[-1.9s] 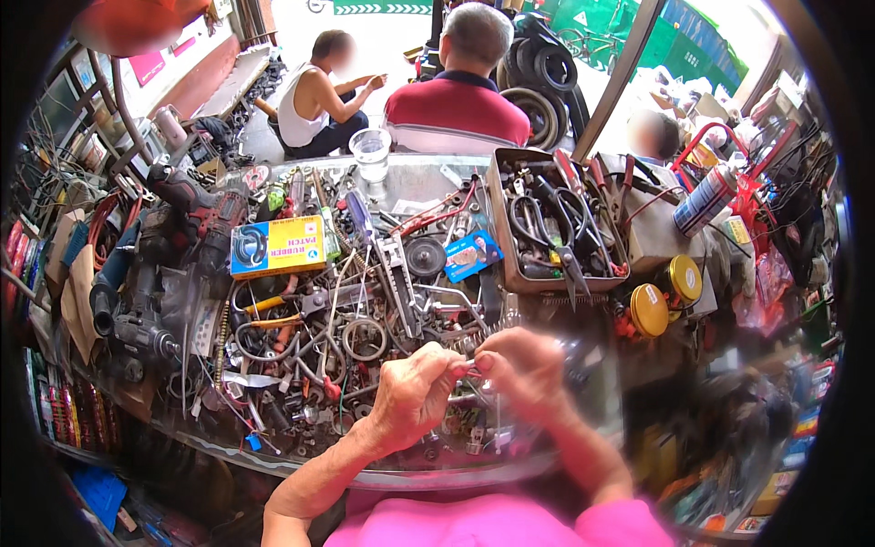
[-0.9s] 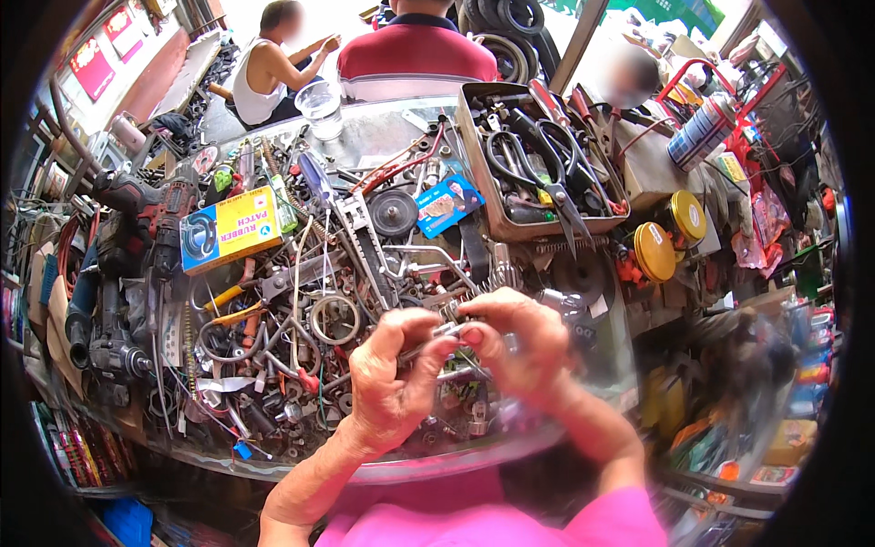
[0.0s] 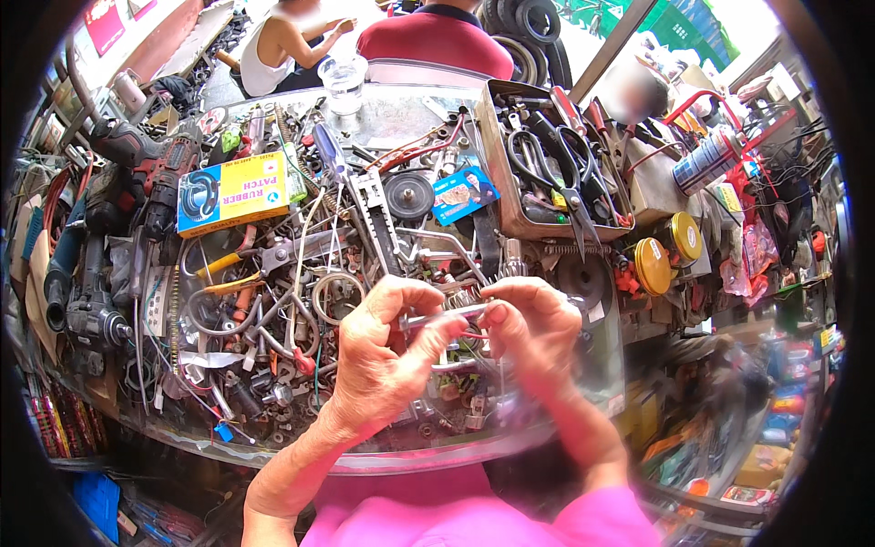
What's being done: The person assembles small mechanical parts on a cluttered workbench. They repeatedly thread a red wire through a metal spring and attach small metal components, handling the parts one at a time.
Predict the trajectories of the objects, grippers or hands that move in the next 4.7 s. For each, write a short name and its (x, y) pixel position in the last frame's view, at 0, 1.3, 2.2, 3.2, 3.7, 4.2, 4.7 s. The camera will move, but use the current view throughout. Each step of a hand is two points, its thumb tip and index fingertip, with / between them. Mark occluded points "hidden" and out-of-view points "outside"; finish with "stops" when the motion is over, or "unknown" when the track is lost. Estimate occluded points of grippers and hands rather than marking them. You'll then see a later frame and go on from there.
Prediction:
long silver bolt: (444, 316) (450, 319) (448, 321) (458, 324) (434, 289) (421, 284) (432, 294)
metal coil spring: (466, 297) (466, 297) (466, 297) (466, 297) (466, 297) (466, 297) (481, 286)
left hand: (446, 317)/(438, 308) (448, 319)/(448, 309) (446, 314)/(438, 303) (439, 314)/(437, 301) (419, 301)/(423, 291) (411, 299)/(410, 287) (423, 307)/(423, 297)
right hand: (490, 309)/(488, 292) (489, 310)/(487, 294) (490, 308)/(484, 294) (494, 303)/(488, 292) (534, 258)/(532, 259) (506, 280)/(518, 274) (525, 275)/(525, 270)

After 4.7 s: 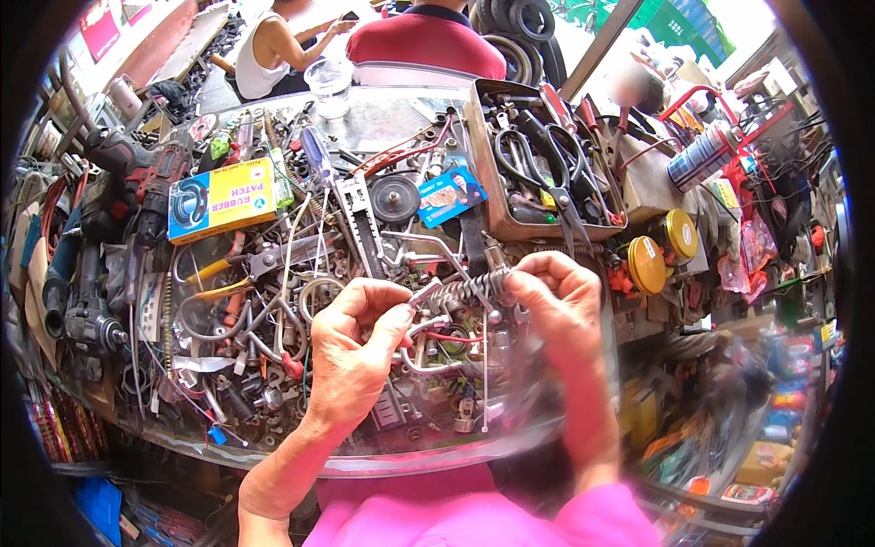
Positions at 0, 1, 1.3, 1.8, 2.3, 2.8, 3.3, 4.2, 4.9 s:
long silver bolt: (417, 298) (416, 318) (425, 331) (420, 334) (408, 331) (396, 329) (390, 329) hidden hidden
metal coil spring: (466, 290) (476, 295) (443, 324) (423, 332) (410, 328) (399, 325) (390, 326) hidden hidden
small metal nut: hidden hidden hidden hidden hidden hidden hidden (496, 299) (457, 349)
left hand: (407, 311)/(408, 301) (426, 338)/(416, 296) (454, 351)/(442, 318) (453, 346)/(450, 309) (444, 349)/(446, 334) (392, 294)/(424, 271) (381, 284)/(414, 270) (401, 296)/(430, 307) (442, 342)/(458, 366)
right hand: (512, 277)/(513, 272) (521, 287)/(521, 280) (502, 307)/(504, 298) (479, 319)/(483, 306) (474, 335)/(466, 317) (514, 286)/(499, 261) (516, 279)/(483, 274) (509, 284)/(476, 288) (463, 359)/(457, 330)

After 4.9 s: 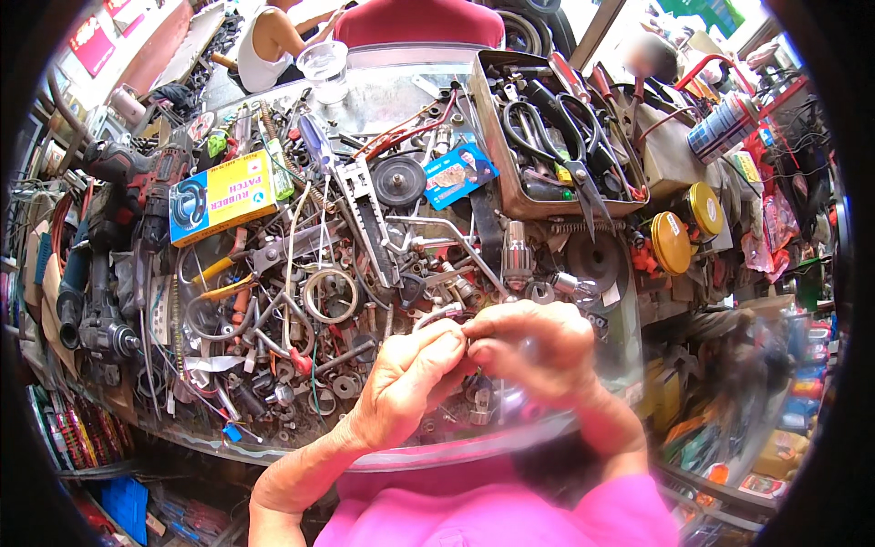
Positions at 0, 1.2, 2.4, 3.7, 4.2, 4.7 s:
left hand: (452, 334)/(471, 357) (445, 325)/(468, 299) (456, 337)/(464, 355) stops
right hand: (475, 352)/(468, 320) (488, 335)/(483, 303) (495, 342)/(480, 311) (476, 358)/(473, 322) (476, 350)/(475, 317) (480, 350)/(476, 320)

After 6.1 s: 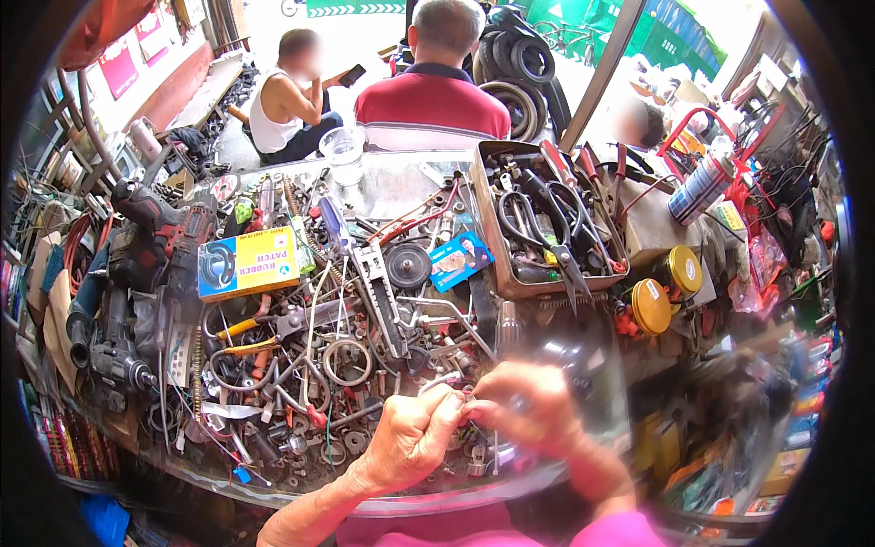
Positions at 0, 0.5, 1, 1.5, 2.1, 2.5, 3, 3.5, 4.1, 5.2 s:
right hand: (468, 411)/(476, 389) (474, 415)/(465, 384) (474, 415)/(467, 386) (463, 414)/(473, 393) (468, 418)/(490, 412) (472, 403)/(483, 392) (458, 411)/(479, 398) (458, 410)/(477, 396) (463, 406)/(473, 390) (468, 418)/(466, 380)

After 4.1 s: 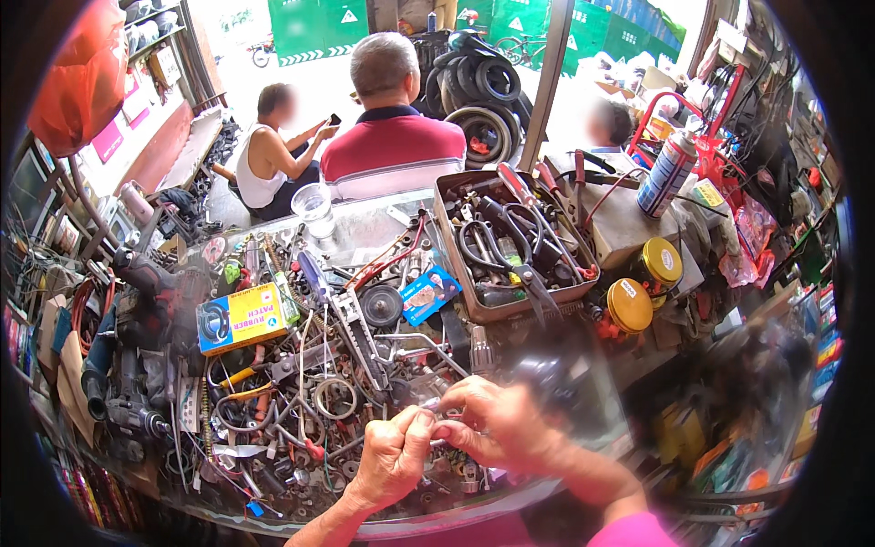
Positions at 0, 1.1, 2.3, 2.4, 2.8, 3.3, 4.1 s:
long silver bolt: hidden hidden hidden hidden hidden (422, 442) (413, 398)
metal coil spring: hidden hidden hidden hidden (442, 429) (424, 441) (417, 397)
small metal nut: hidden (441, 425) (445, 430) (447, 431) (445, 427) (441, 434) (456, 391)
left hand: (426, 419)/(437, 430) (421, 417)/(434, 437) (430, 428)/(436, 440) (430, 427)/(436, 438) (428, 423)/(438, 435) (408, 407)/(440, 430) (332, 386)/(413, 379)
right hand: (437, 428)/(448, 413) (443, 439)/(435, 404) (445, 448)/(442, 413) (445, 449)/(442, 411) (442, 440)/(443, 414) (441, 450)/(426, 414) (460, 386)/(455, 385)

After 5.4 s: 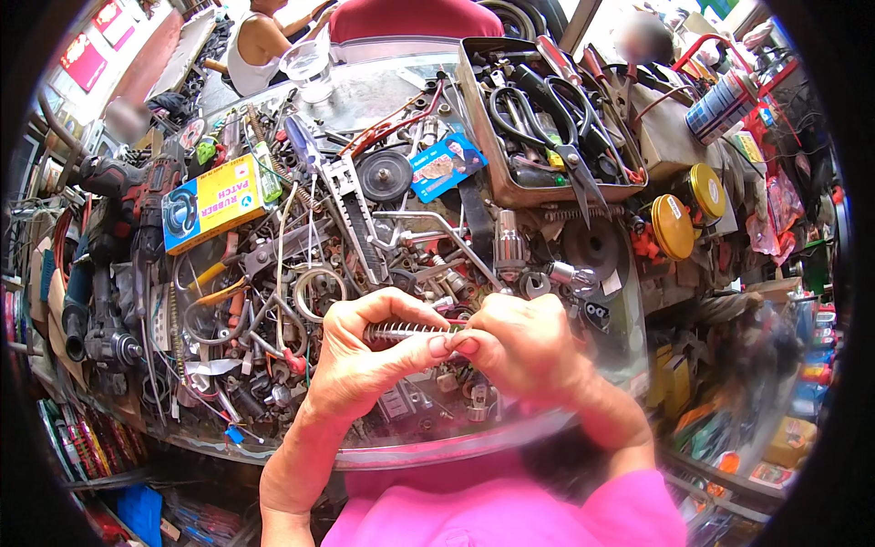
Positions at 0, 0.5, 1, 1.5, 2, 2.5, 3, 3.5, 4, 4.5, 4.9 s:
long silver bolt: (413, 334) (415, 338) (434, 327) (420, 293) (428, 281) (442, 274) (434, 284) (452, 285) (444, 284) (445, 281) (451, 296)
metal coil spring: (414, 334) (417, 338) (436, 327) (422, 292) (429, 281) (443, 274) (437, 284) (452, 285) (446, 284) (447, 281) (454, 296)
small metal nut: (458, 334) (462, 336) (445, 326) (475, 284) (484, 283) (493, 261) (487, 285) (501, 282) (491, 281) (494, 273) (506, 286)
left hand: (450, 345)/(440, 325) (449, 338)/(444, 324) (405, 318)/(417, 321) (383, 318)/(413, 265) (350, 269)/(419, 254) (370, 276)/(418, 251) (364, 277)/(416, 261) (389, 285)/(422, 273) (388, 282)/(420, 270) (344, 269)/(422, 272) (344, 274)/(432, 286)
right hand: (450, 354)/(469, 328) (450, 352)/(478, 339) (453, 352)/(462, 302) (472, 302)/(471, 275) (481, 292)/(477, 270) (511, 262)/(491, 243) (492, 282)/(475, 274) (518, 249)/(485, 270) (500, 266)/(481, 274) (502, 263)/(486, 264) (504, 266)/(495, 289)

